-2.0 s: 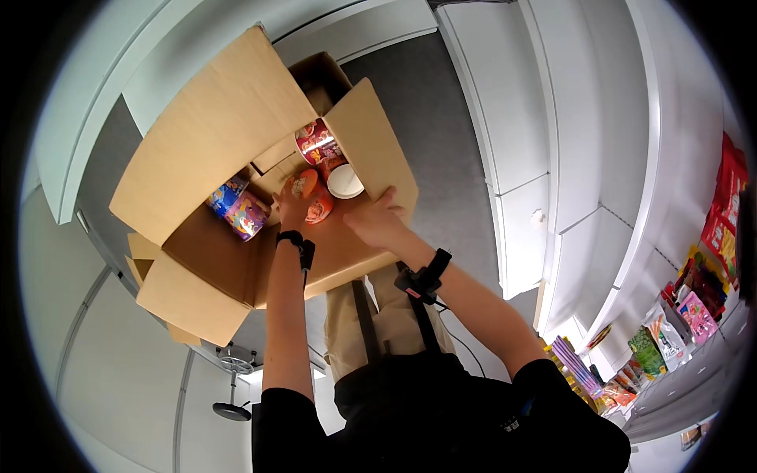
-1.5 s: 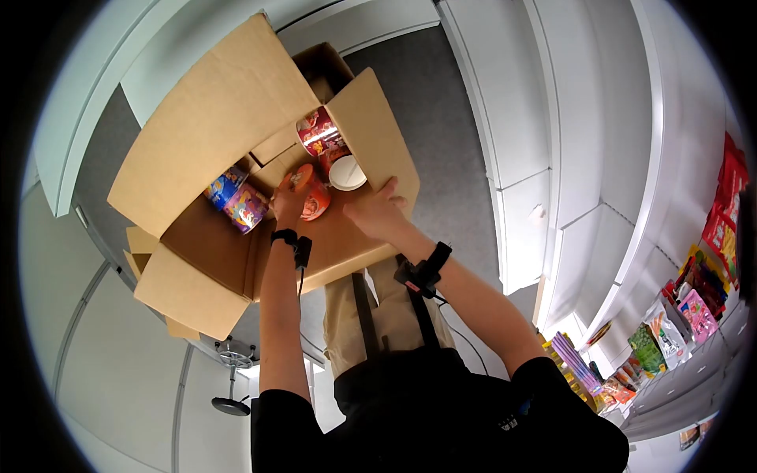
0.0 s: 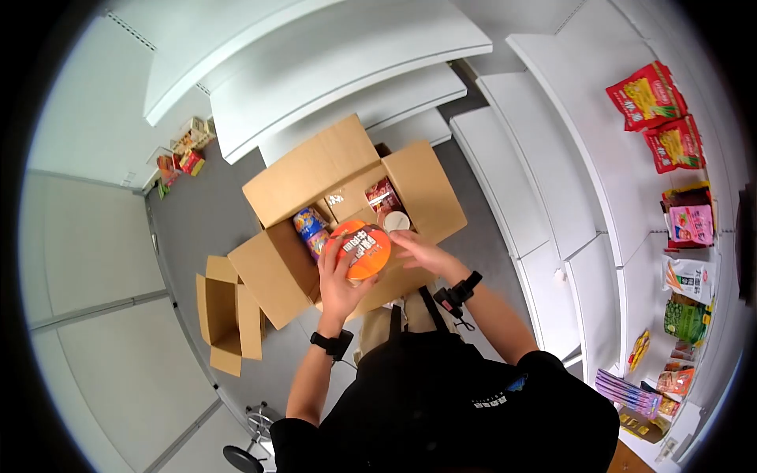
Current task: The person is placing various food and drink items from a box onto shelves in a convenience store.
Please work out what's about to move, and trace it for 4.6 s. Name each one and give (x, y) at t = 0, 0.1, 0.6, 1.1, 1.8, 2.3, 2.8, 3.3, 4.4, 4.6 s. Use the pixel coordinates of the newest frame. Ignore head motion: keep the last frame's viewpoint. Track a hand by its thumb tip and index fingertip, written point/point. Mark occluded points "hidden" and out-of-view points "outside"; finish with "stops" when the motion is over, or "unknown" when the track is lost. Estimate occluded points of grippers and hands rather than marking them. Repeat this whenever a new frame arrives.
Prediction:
orange instant noodle bowl: (361, 250) (366, 254) (400, 278) (462, 268) (591, 359) (603, 394) (623, 386) (641, 376) hidden hidden
left hand: (373, 278)/(355, 252) (376, 285)/(359, 258) (401, 322)/(390, 284) (448, 322)/(422, 274) (583, 382)/(581, 353) (616, 395)/(605, 387) (624, 398)/(625, 380) (631, 383)/(639, 359) (643, 370)/(644, 359) (641, 368)/(641, 359)
right hand: (395, 233)/(394, 236) (399, 239)/(393, 241) (432, 275)/(415, 266) (508, 301)/(488, 274) (603, 409)/(608, 377) (614, 428)/(631, 403) (627, 418)/(645, 393) (642, 410)/(665, 385) unknown

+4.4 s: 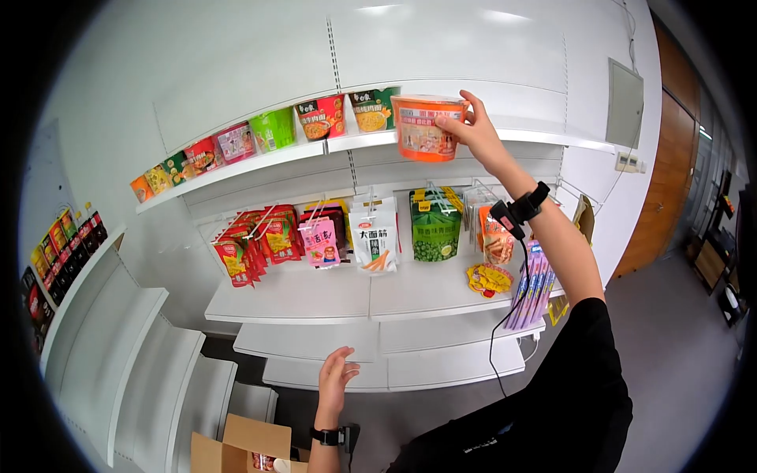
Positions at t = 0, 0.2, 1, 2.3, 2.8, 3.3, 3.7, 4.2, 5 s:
orange instant noodle bowl: (427, 128) (431, 109) (433, 106) (431, 104) (431, 104) (431, 104) (431, 104) (431, 104) hidden
left hand: (341, 358)/(347, 349) (347, 357)/(354, 350) (353, 367)/(354, 361) (351, 389)/(353, 383) (327, 407)/(329, 401) (287, 449)/(290, 444) outside outside outside
right hand: (441, 118)/(462, 96) (440, 98)/(462, 80) (436, 97)/(459, 83) (454, 83)/(475, 82) (471, 156)/(464, 148) (397, 265)/(387, 265) (341, 330)/(335, 335) (304, 379)/(304, 383) (260, 402)/(264, 408)

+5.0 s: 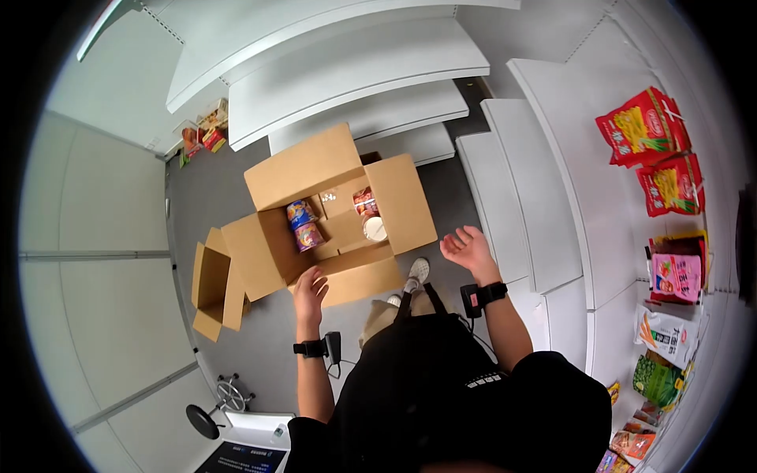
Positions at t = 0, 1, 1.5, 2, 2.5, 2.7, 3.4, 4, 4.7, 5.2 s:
purple instant noodle bowl: (307, 236) (307, 236) (307, 236) (312, 236) (318, 240) (324, 241) (348, 226) (397, 237) (370, 284) (399, 371)
left hand: (309, 272)/(316, 267) (304, 248)/(302, 253) (315, 241)/(295, 244) (318, 233)/(294, 235) (322, 237)/(299, 234) (327, 238)/(307, 233) (344, 228)/(322, 211) (357, 222)/(380, 227) (329, 284)/(361, 289) (356, 354)/(389, 360)
right hand: (465, 227)/(457, 230) (373, 197)/(374, 200) (362, 191)/(363, 201) (371, 200)/(379, 208) (371, 200)/(380, 207) (371, 200)/(380, 208) (383, 238)/(396, 216) (422, 229)/(417, 217) (400, 292)/(398, 255) (410, 410)/(436, 365)

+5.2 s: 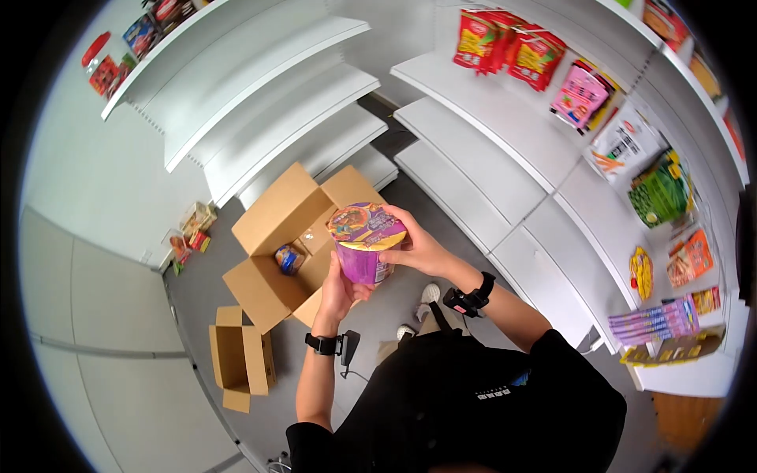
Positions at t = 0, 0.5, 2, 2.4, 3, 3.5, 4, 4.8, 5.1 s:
purple instant noodle bowl: (365, 242) (451, 245) hidden hidden hidden hidden hidden hidden hidden
left hand: (331, 253)/(365, 261) (414, 249)/(443, 269) (574, 283)/(574, 291) (580, 292)/(581, 299) (575, 295)/(574, 306) (571, 297)/(570, 308) (561, 294)/(560, 303) (449, 299)/(455, 303) (379, 321)/(389, 324)
right hand: (383, 257)/(383, 208) (481, 272)/(489, 219) unknown

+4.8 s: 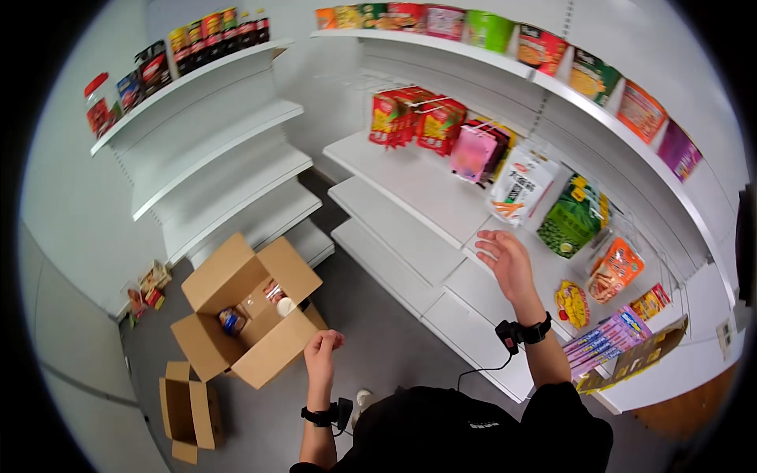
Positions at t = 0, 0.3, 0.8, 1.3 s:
left hand: (330, 332)/(337, 337) (278, 351)/(286, 355) (248, 363)/(256, 367) (214, 326)/(221, 329)
right hand: (502, 236)/(492, 235) (414, 260)/(406, 262) (361, 275)/(358, 278) (321, 255)/(320, 258)

